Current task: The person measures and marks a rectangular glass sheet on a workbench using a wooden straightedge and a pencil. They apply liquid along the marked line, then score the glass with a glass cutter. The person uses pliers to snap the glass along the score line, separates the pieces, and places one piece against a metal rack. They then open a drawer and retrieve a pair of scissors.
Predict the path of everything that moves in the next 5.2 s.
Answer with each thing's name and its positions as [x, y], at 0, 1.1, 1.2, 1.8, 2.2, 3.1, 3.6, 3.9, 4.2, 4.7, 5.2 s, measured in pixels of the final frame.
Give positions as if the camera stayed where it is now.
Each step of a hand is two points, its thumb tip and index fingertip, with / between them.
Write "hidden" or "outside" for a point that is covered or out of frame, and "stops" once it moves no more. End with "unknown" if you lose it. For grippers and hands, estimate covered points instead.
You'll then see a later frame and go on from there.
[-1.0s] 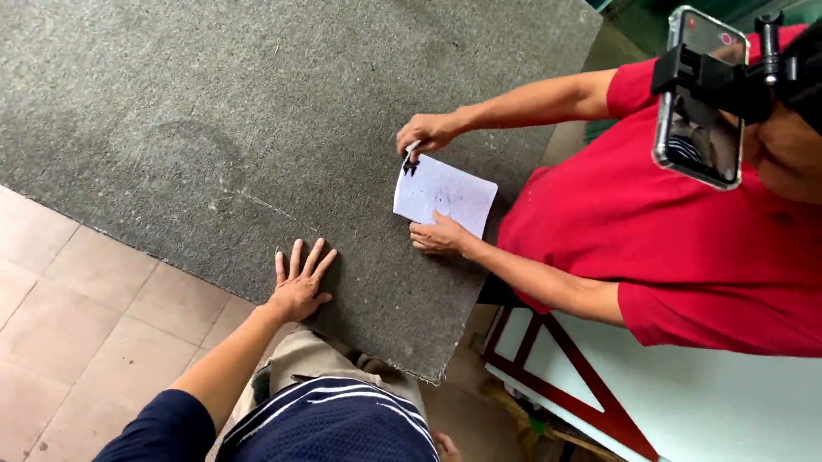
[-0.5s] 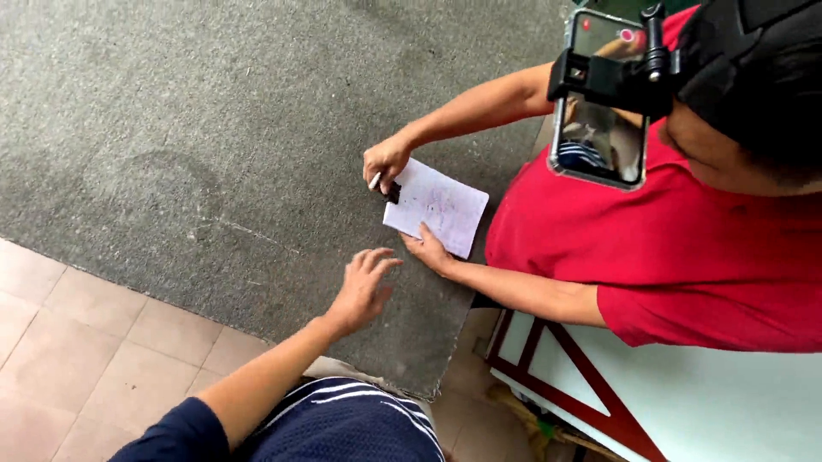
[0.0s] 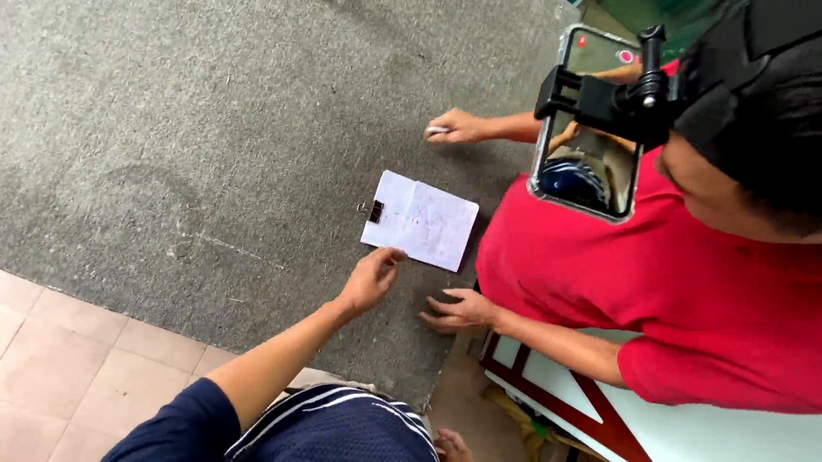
white paper notepad with black binder clip: [420, 221] [417, 237] [417, 235] [424, 243] stops
wooden tool drawer: hidden hidden hidden hidden hidden [317, 401] [309, 425] stops
metal scissors: hidden hidden hidden hidden hidden hidden hidden hidden hidden outside [355, 444]
left hand: [394, 267]/[405, 258] [387, 310]/[403, 315] [414, 313]/[409, 305] [336, 273]/[343, 243] [287, 317]/[278, 275] [288, 318]/[269, 279] [282, 319]/[271, 287] [289, 315]/[271, 275] [284, 319]/[277, 274] [286, 352]/[289, 310] [373, 442]/[376, 444]

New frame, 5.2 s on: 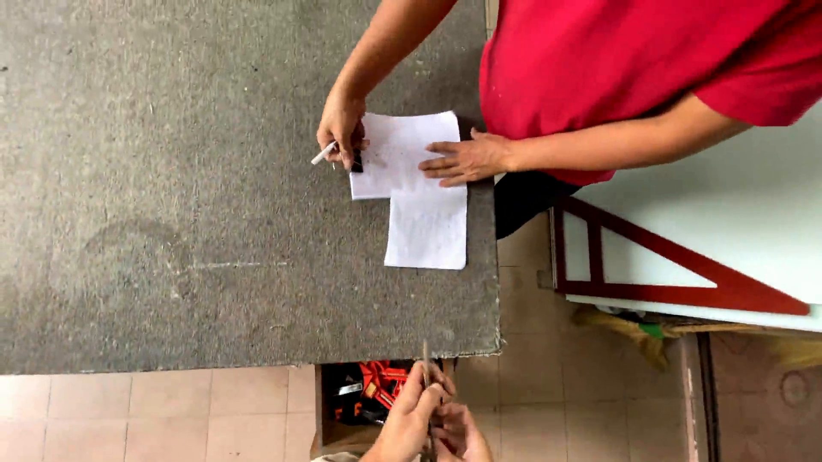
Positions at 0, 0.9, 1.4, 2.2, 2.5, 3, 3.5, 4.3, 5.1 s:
white paper notepad with black binder clip: [414, 171] [416, 152] [411, 155] [409, 236] [368, 272] [373, 270] [369, 269] [376, 269] [380, 273]
metal scissors: [428, 395] [494, 361] [488, 337] [499, 380] [479, 414] [419, 389] [383, 366] [377, 353] [381, 349]
left hand: [441, 384]/[444, 384] [382, 185]/[363, 165] [402, 190]/[394, 193] [373, 237]/[379, 228] [350, 228]/[354, 210] [339, 318]/[325, 313] [353, 310]/[361, 340] [364, 321]/[367, 342] [367, 322]/[371, 341]
right hand: [424, 431]/[437, 415] [487, 372]/[475, 368] [478, 346]/[463, 346] [491, 390]/[482, 400] [467, 416]/[465, 426] [404, 387]/[412, 407] [369, 360]/[382, 383] [363, 345]/[369, 374] [368, 339]/[381, 372]

